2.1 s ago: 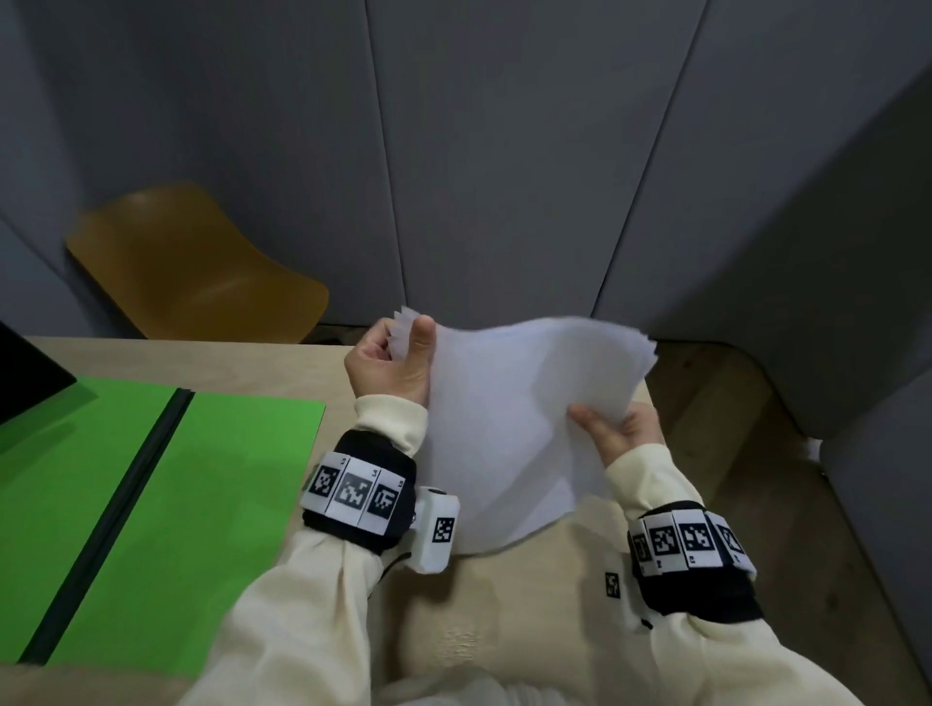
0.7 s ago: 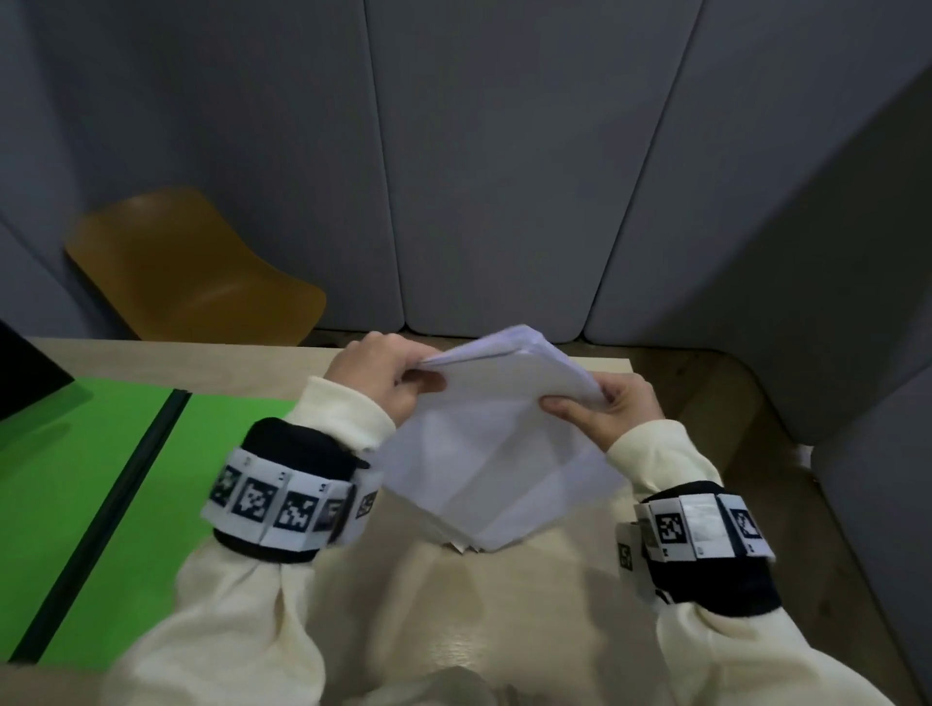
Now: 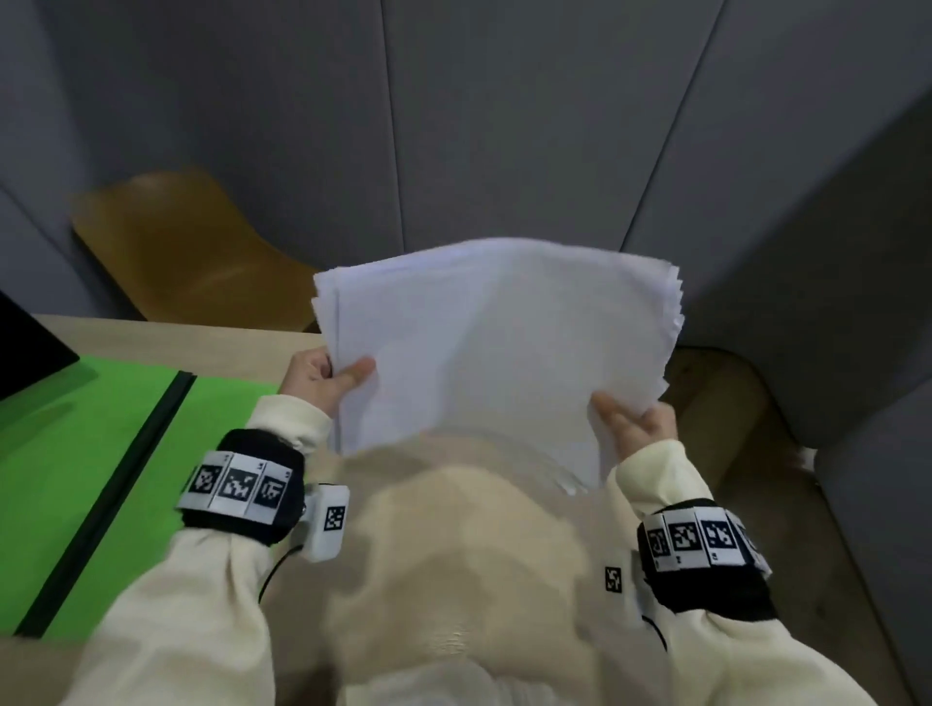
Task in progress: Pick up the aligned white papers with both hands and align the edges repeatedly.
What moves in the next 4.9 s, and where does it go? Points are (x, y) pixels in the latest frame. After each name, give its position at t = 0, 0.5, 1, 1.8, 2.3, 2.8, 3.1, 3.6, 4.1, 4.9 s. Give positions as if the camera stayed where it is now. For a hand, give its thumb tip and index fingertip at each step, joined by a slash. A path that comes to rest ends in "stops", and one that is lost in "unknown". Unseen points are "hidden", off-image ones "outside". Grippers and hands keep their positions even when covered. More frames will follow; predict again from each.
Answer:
stack of white papers: (492, 346) (486, 418) (487, 419) (490, 429) (485, 428) (492, 425) (489, 436) stops
left hand: (369, 361)/(373, 357) (401, 429)/(384, 410) (403, 430)/(393, 409) (411, 432)/(375, 423) (403, 417)/(378, 422) (398, 388)/(396, 398) (398, 414)/(397, 402) (389, 377)/(368, 398) (387, 375)/(380, 407) (399, 384)/(385, 394)
right hand: (598, 395)/(611, 391) (577, 452)/(589, 420) (593, 372)/(593, 380) (608, 390)/(603, 385) (582, 464)/(584, 407) (585, 446)/(604, 426) (583, 454)/(586, 429) (618, 404)/(607, 408) (572, 457)/(587, 441) (584, 445)/(596, 428)

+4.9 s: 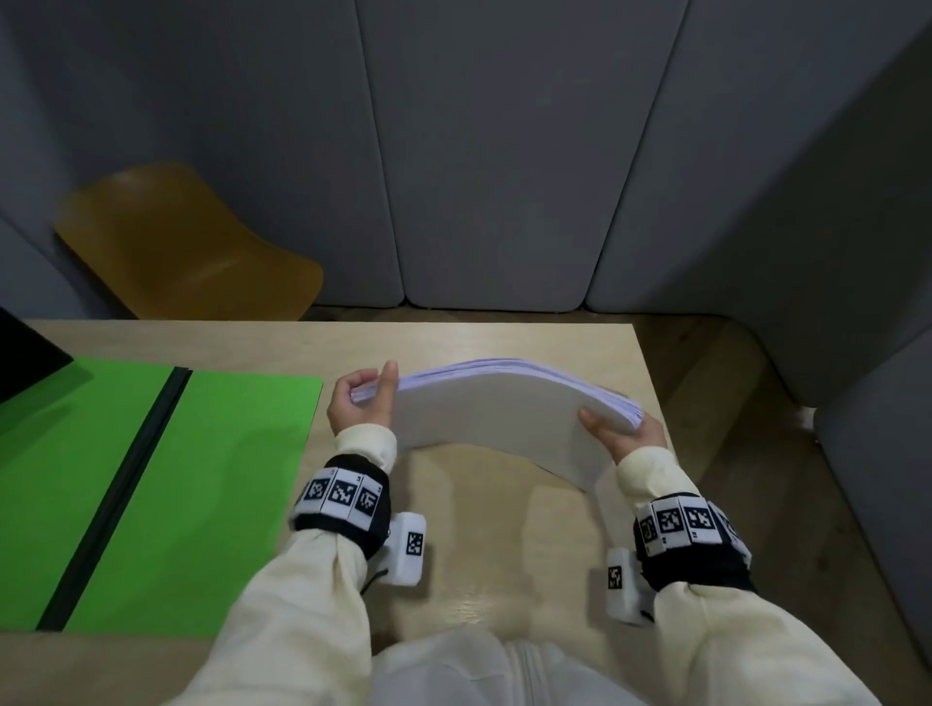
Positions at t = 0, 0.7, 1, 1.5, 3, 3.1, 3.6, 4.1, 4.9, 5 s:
stack of white papers: (492, 410) (496, 409) (504, 402) (498, 387) (522, 352) (516, 360) (510, 380) (510, 380) (505, 390) (519, 392)
left hand: (392, 363)/(379, 375) (415, 366)/(389, 350) (504, 364)/(500, 340) (429, 333)/(430, 305) (440, 280)/(478, 283) (439, 287)/(475, 288) (428, 306)/(472, 313) (467, 354)/(450, 335) (427, 408)/(425, 393) (389, 411)/(381, 401)
right hand: (580, 412)/(591, 395) (580, 408)/(587, 408) (552, 347)/(539, 356) (623, 343)/(617, 336) (593, 295)/(588, 286) (585, 306)/(584, 296) (574, 334)/(569, 328) (565, 331)/(555, 333) (586, 343)/(576, 334) (616, 345)/(608, 340)

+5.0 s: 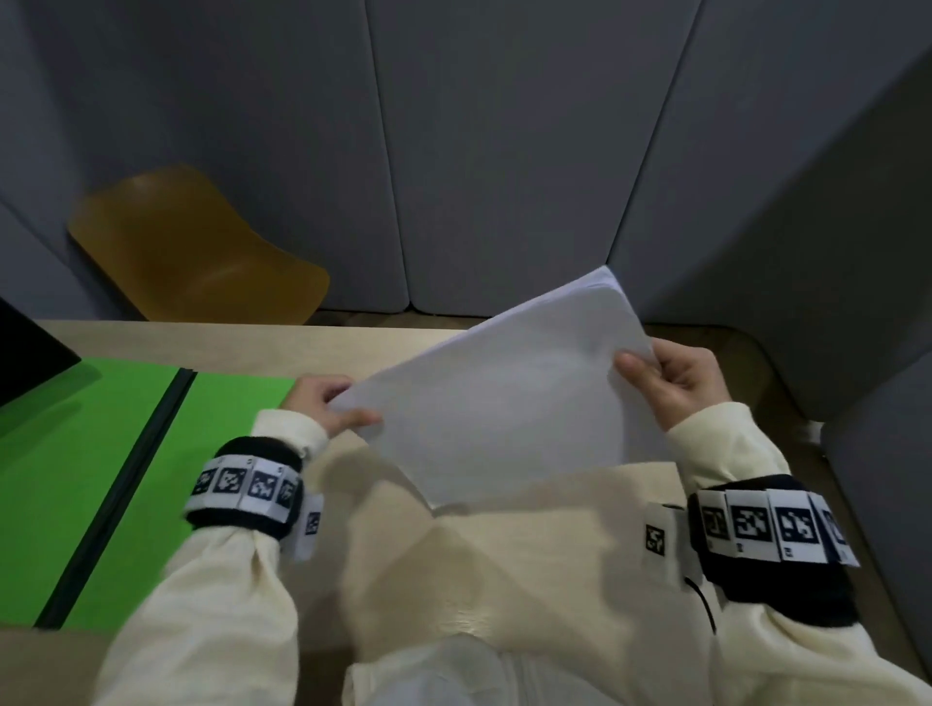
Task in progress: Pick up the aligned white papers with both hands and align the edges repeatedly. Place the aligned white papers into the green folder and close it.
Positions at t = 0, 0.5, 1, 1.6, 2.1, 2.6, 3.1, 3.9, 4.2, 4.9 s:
stack of white papers: (517, 400) (504, 401) (496, 441) (500, 383) (517, 424) (520, 404) (512, 409) (498, 402) (504, 398) (419, 479)
left hand: (388, 416)/(381, 406) (398, 407)/(396, 389) (413, 424)/(372, 419) (421, 356)/(413, 340) (471, 403)/(462, 375) (468, 384)/(453, 356) (473, 368)/(460, 360) (444, 410)/(426, 391) (439, 438)/(421, 434) (327, 489)/(345, 492)
right hand: (614, 355)/(606, 350) (604, 407)/(601, 398) (607, 413)/(598, 408) (576, 375)/(567, 380) (570, 413)/(584, 394) (565, 385)/(585, 369) (600, 348)/(562, 348) (546, 379)/(549, 377) (540, 422)/(561, 419) (461, 465)/(482, 458)

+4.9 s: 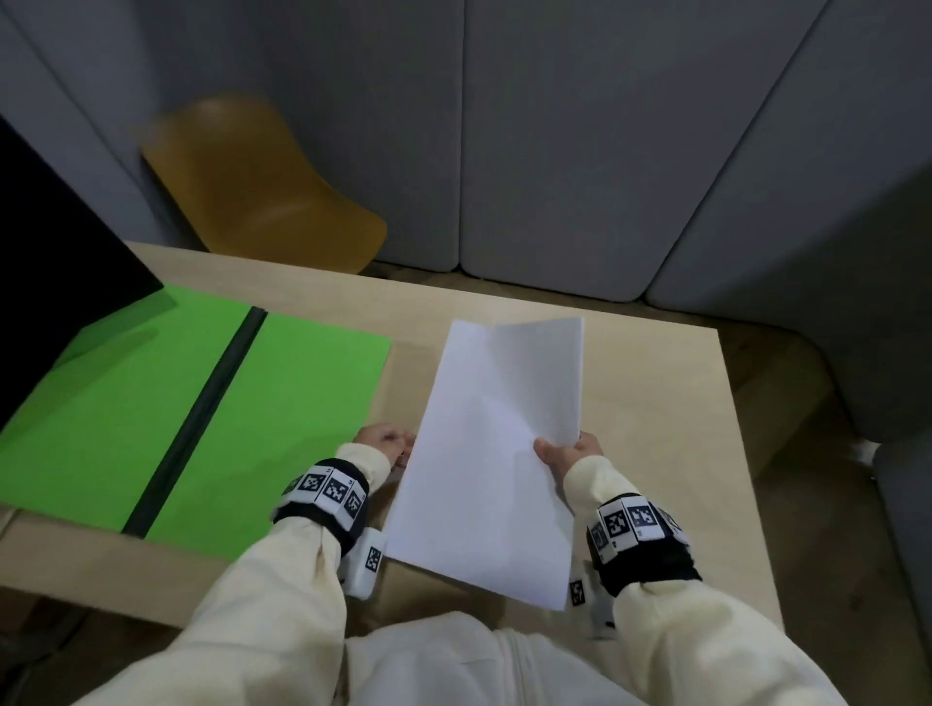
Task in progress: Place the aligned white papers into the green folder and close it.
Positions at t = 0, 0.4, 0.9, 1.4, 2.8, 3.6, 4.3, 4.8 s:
stack of white papers: (491, 451) (407, 440) (369, 437) (416, 435) (464, 452) (466, 457) (481, 462) hidden
green folder with black spine: (200, 413) (190, 412) (195, 404) (297, 412) (385, 437) (363, 436) (401, 444) (460, 458)
left hand: (395, 447)/(413, 452) (214, 433)/(218, 423) (193, 425)/(193, 412) (300, 418)/(311, 417) (268, 428)/(209, 426) (234, 418)/(211, 414) (385, 412)/(395, 425) (391, 445)/(376, 430)
right hand: (538, 444)/(555, 439) (442, 431)/(472, 432) (399, 426)/(433, 431) (451, 430)/(479, 434) (506, 447)/(519, 443) (517, 455)/(534, 445) (503, 407)/(521, 407) (533, 491)/(538, 488)

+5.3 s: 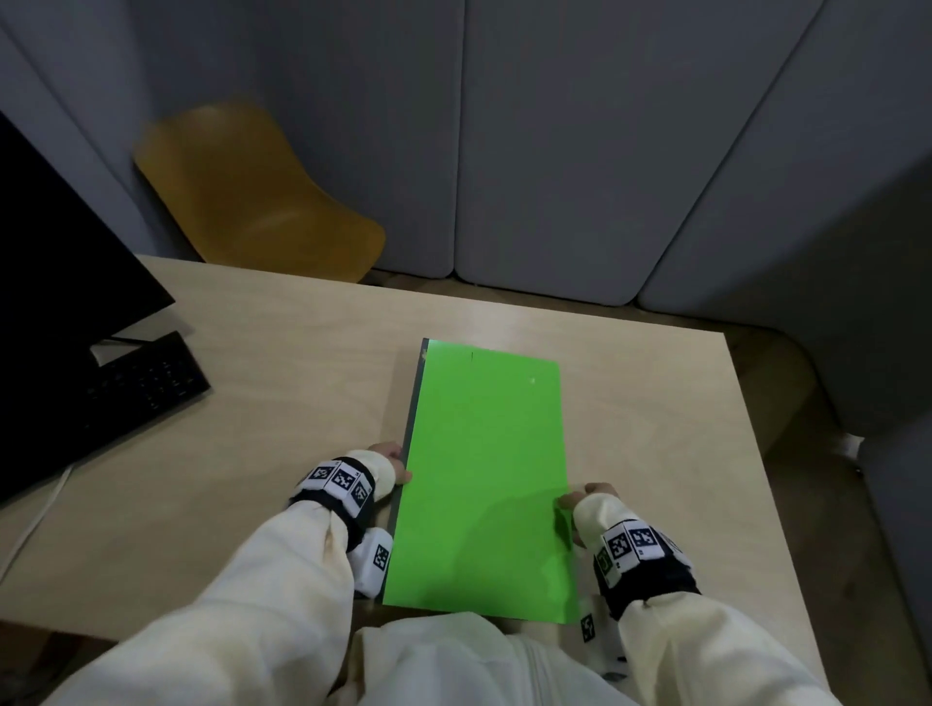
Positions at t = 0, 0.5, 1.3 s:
green folder with black spine: (484, 475) (429, 457) (427, 450)
left hand: (404, 468)/(390, 448) (358, 455)/(343, 450) (356, 454)/(341, 450)
right hand: (557, 502)/(571, 493) (500, 497)/(511, 476) (495, 498)/(511, 474)

